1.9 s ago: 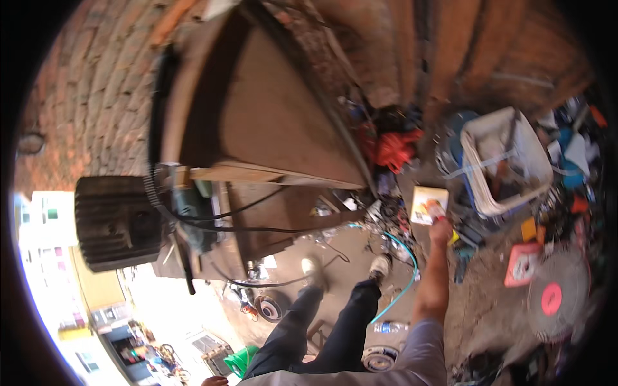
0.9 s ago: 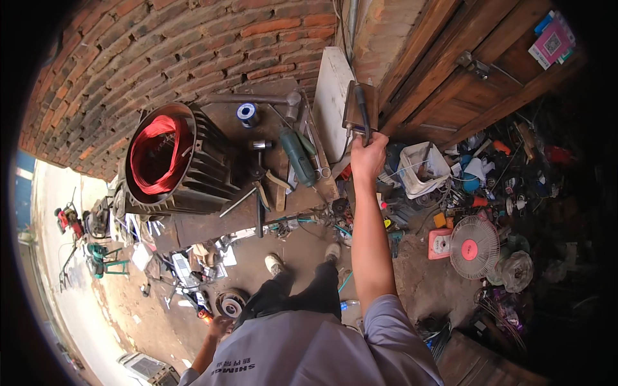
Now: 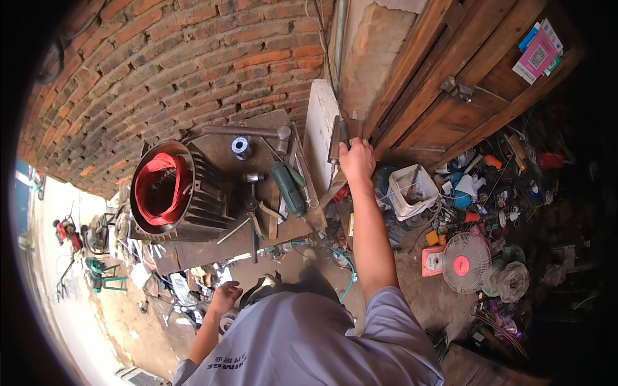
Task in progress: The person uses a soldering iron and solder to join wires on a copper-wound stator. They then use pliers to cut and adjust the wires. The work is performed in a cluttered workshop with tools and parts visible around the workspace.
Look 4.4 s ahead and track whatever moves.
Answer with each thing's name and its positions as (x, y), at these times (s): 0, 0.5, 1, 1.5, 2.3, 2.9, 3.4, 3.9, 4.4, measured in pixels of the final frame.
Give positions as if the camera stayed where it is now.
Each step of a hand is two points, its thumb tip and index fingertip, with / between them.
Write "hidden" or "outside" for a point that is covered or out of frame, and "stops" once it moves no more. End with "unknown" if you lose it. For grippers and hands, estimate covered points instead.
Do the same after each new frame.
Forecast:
black-handled soldering iron: (344, 132) (390, 175) (385, 215) (373, 214) (352, 133) stops
left hand: (240, 291)/(237, 285) (298, 242)/(299, 237) (299, 283)/(300, 275) (321, 184)/(324, 187) (333, 162)/(337, 171) (327, 164)/(334, 169) (326, 167)/(333, 169) (327, 173)/(329, 168) (336, 183)/(337, 179)
right hand: (339, 143)/(353, 143) (384, 197)/(383, 196) (381, 229)/(374, 236) (360, 229)/(360, 227) (340, 146)/(353, 135) stops

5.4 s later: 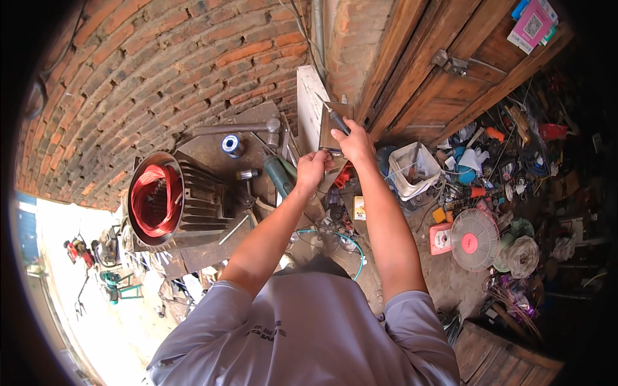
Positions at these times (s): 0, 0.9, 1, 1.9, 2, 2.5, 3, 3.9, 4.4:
black-handled soldering iron: (337, 119) (339, 119) (337, 120) (338, 121) (338, 120) (337, 121) (337, 123) (375, 125) (371, 189)
left hand: (325, 151)/(329, 157) (340, 178)/(339, 184) (328, 172)/(331, 179) (324, 156)/(329, 162) (324, 155)/(328, 161) (323, 155)/(322, 156) (323, 155)/(319, 143) (327, 155)/(327, 166) (325, 168)/(321, 165)
right hand: (333, 131)/(346, 117) (334, 129)/(348, 118) (332, 130)/(345, 118) (335, 130)/(347, 117) (334, 131)/(346, 118) (333, 130)/(345, 119) (333, 131)/(346, 120) (370, 136)/(364, 142) (372, 211)/(364, 197)

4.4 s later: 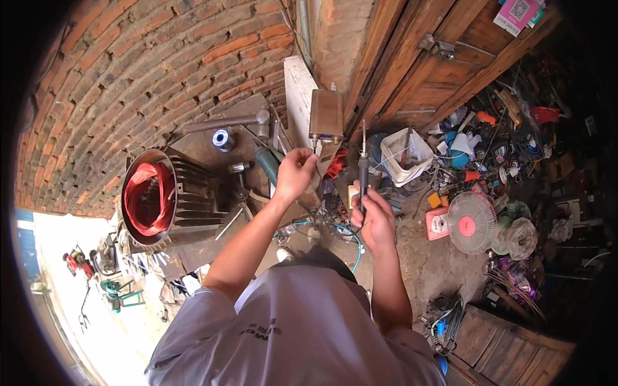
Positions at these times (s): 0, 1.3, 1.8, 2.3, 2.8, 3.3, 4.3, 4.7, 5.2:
black-handled soldering iron: (363, 174) (316, 221) stops
left hand: (315, 156)/(311, 154) (307, 208)/(315, 200) (306, 202)/(313, 198) (305, 201)/(315, 195) (301, 202)/(315, 197) (297, 204)/(311, 195) (303, 202)/(311, 201) (306, 201)/(315, 197) (308, 203)/(314, 202)
right hand: (365, 196)/(356, 182) (323, 241)/(317, 239) (326, 241)/(321, 240) (326, 241)/(319, 240) (325, 240)/(315, 242) (323, 239)/(314, 241) (327, 241)/(318, 241) stops

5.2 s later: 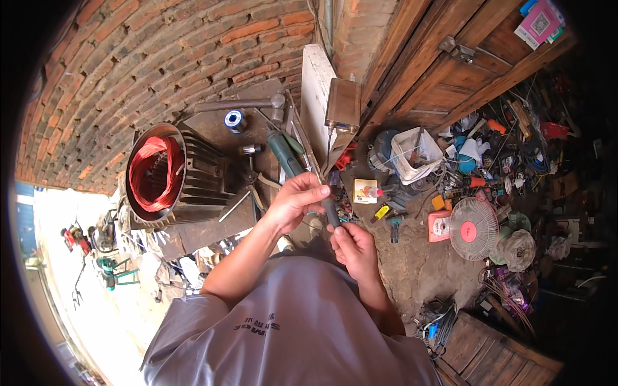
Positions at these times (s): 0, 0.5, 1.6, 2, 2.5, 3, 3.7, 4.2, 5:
left hand: (320, 189)/(327, 189) (320, 186)/(326, 188) (315, 189)/(321, 185) (316, 189)/(326, 189) (310, 188)/(317, 190) (308, 186)/(317, 187) (315, 189)/(321, 188) (311, 175)/(319, 178) (309, 189)/(328, 187)
right hand: (336, 230)/(328, 230) (338, 230)/(328, 230) (337, 230)/(328, 231) (330, 230)/(323, 233) (319, 233)/(319, 241) (320, 233)/(319, 240) (323, 231)/(321, 236) stops

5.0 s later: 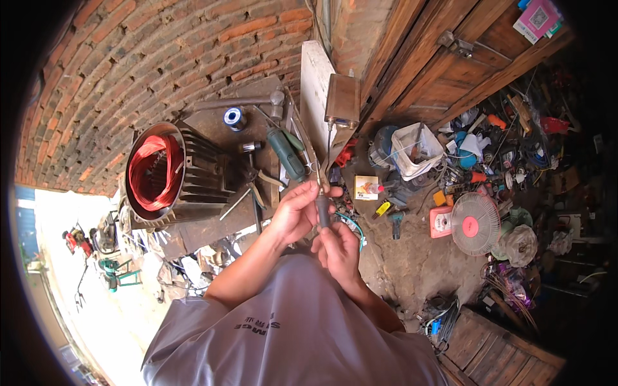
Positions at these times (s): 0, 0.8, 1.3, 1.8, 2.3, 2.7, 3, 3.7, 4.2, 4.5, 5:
black-handled soldering iron: (323, 207) (324, 205) (327, 203) (328, 206) (330, 208) (330, 211) (334, 212) (359, 163) (372, 170) (408, 160) (434, 175)
left hand: (310, 185)/(328, 183) (310, 177)/(328, 183) (313, 181)/(335, 183) (314, 183)/(337, 183) (315, 187)/(338, 183) (317, 189)/(333, 189) (320, 192)/(337, 192) (363, 169)/(364, 165) (376, 177)/(379, 175) (311, 154)/(298, 143) (238, 122)/(227, 112)
right hand: (324, 228)/(318, 231) (328, 226)/(322, 232) (331, 225)/(324, 232) (334, 226)/(325, 234) (337, 227)/(324, 232) (337, 228)/(323, 233) (343, 228)/(329, 235) (396, 219)/(383, 208) (402, 181)/(376, 173) (425, 171)/(415, 179) (452, 190)/(445, 177)

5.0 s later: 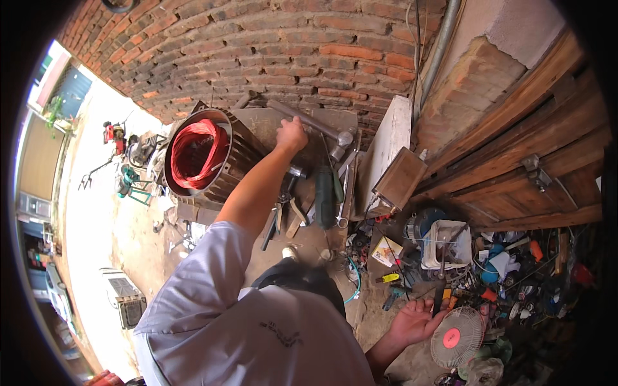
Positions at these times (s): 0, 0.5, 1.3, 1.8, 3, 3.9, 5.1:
black-handled soldering iron: (439, 291) (380, 184) (240, 206) (211, 208) (264, 200) (283, 248) (224, 192)
blue spool of solder wire: (291, 133) (293, 207) (184, 227) (166, 227) (177, 247) (196, 213) (149, 205)
left hand: (302, 137)/(297, 123) (295, 227)/(286, 203) (188, 226)/(196, 214) (173, 225)/(183, 217) (181, 237)/(198, 231) (192, 207)/(198, 209) (195, 243)/(192, 239)
right hand: (445, 313)/(446, 300) (331, 230)/(356, 211) (224, 240)/(221, 226) (201, 232)/(196, 229) (249, 225)/(264, 211) (268, 264)/(285, 256) (214, 232)/(222, 217)

